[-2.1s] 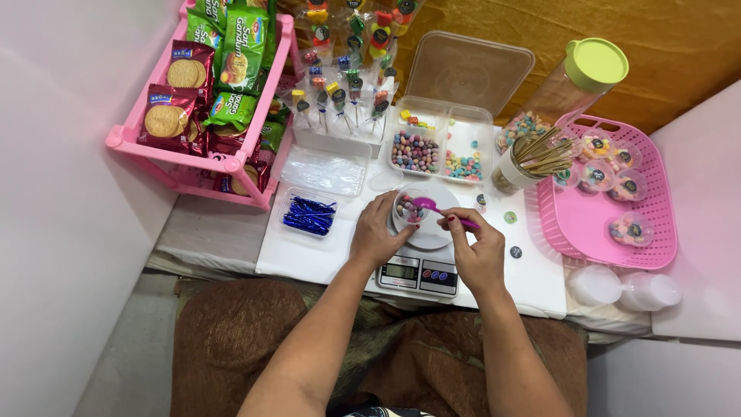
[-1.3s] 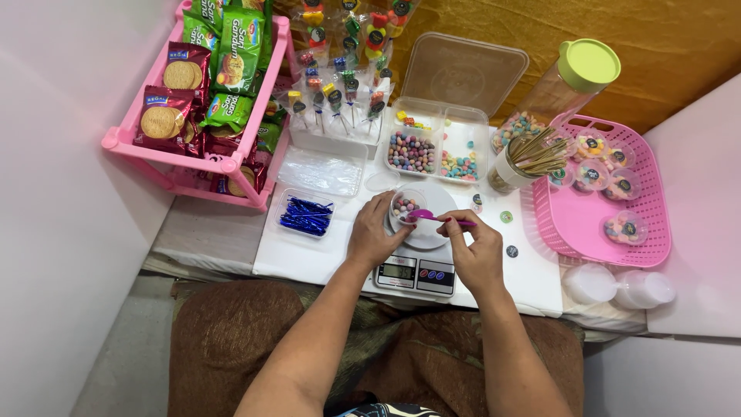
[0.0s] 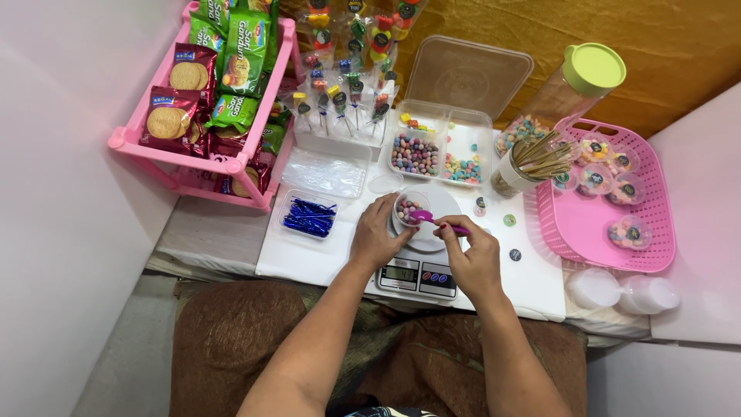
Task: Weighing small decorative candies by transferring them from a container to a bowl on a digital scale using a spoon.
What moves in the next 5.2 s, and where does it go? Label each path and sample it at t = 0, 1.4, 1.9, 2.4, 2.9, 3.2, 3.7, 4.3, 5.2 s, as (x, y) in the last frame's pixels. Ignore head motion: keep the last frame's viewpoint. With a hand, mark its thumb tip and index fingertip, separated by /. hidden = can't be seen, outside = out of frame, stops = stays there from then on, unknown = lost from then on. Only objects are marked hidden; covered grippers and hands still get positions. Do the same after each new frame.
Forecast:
purple plastic spoon: (439, 224) (445, 161) (457, 165) (468, 178) (449, 213) (450, 223) (439, 216) (434, 225) (432, 225)
right hand: (444, 223)/(433, 224) (454, 162)/(444, 159) (470, 168)/(461, 161) (486, 184)/(476, 175) (455, 216)/(449, 211) (454, 225)/(445, 222) (446, 222)/(438, 218) (443, 226)/(432, 226) (435, 224)/(424, 220)

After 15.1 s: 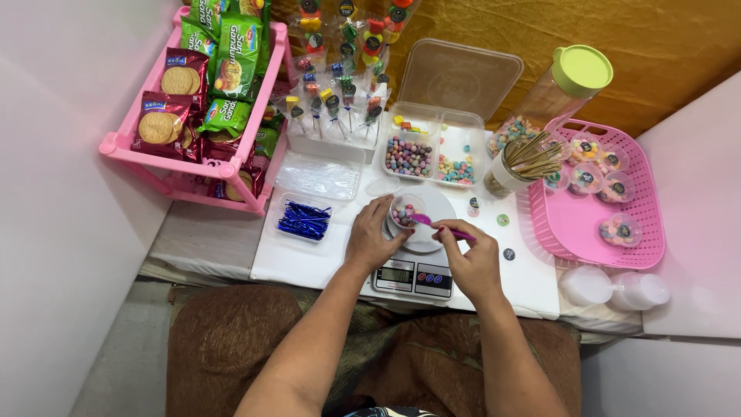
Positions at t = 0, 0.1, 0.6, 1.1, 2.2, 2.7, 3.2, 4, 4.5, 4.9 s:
purple plastic spoon: (441, 228) (435, 228) (427, 228) (432, 228) (438, 231) (430, 224) (440, 226) (454, 221) (449, 222) (443, 222)
right hand: (441, 226)/(430, 227) (434, 228)/(424, 228) (429, 227)/(417, 228) (434, 229)/(424, 229) (438, 230)/(429, 234) (432, 226)/(423, 224) (441, 226)/(430, 226) (456, 221)/(445, 221) (458, 218)/(440, 220) (448, 221)/(433, 221)

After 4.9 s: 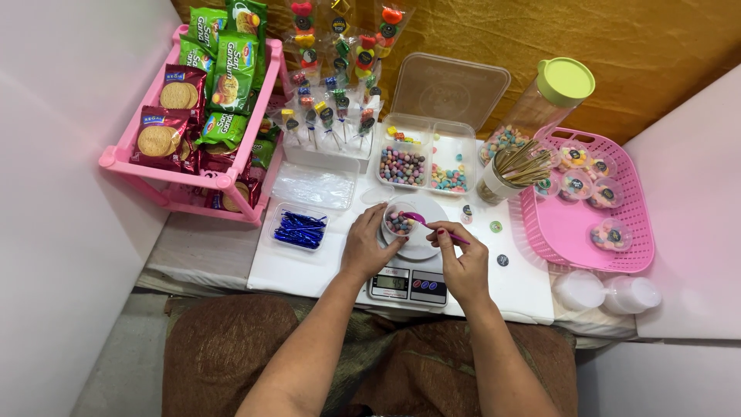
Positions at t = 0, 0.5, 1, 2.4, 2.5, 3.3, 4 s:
purple plastic spoon: (435, 228) (435, 231) (430, 230) (426, 235) (431, 233) (433, 170) (442, 172)
right hand: (441, 227)/(426, 227) (437, 229)/(426, 227) (431, 232)/(421, 228) (429, 235)/(416, 237) (434, 233)/(421, 233) (436, 171)/(429, 166) (452, 173)/(442, 167)

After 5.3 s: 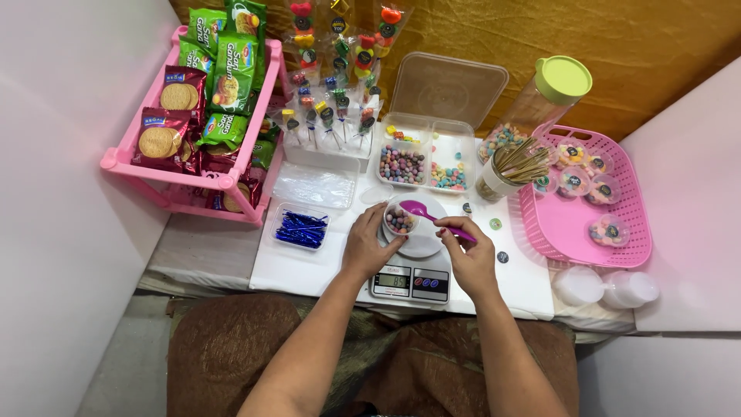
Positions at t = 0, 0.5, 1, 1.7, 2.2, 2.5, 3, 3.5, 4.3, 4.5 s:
purple plastic spoon: (439, 221) (440, 226) (430, 232) (430, 226) (433, 231) (422, 233) (423, 227) (428, 232) (436, 222) (425, 226)
right hand: (442, 230)/(437, 225) (448, 229)/(439, 228) (438, 232)/(429, 233) (438, 229)/(428, 228) (437, 230)/(429, 232) (427, 234)/(419, 236) (428, 225)/(421, 226) (431, 232)/(424, 233) (441, 222)/(430, 220) (431, 225)/(420, 224)

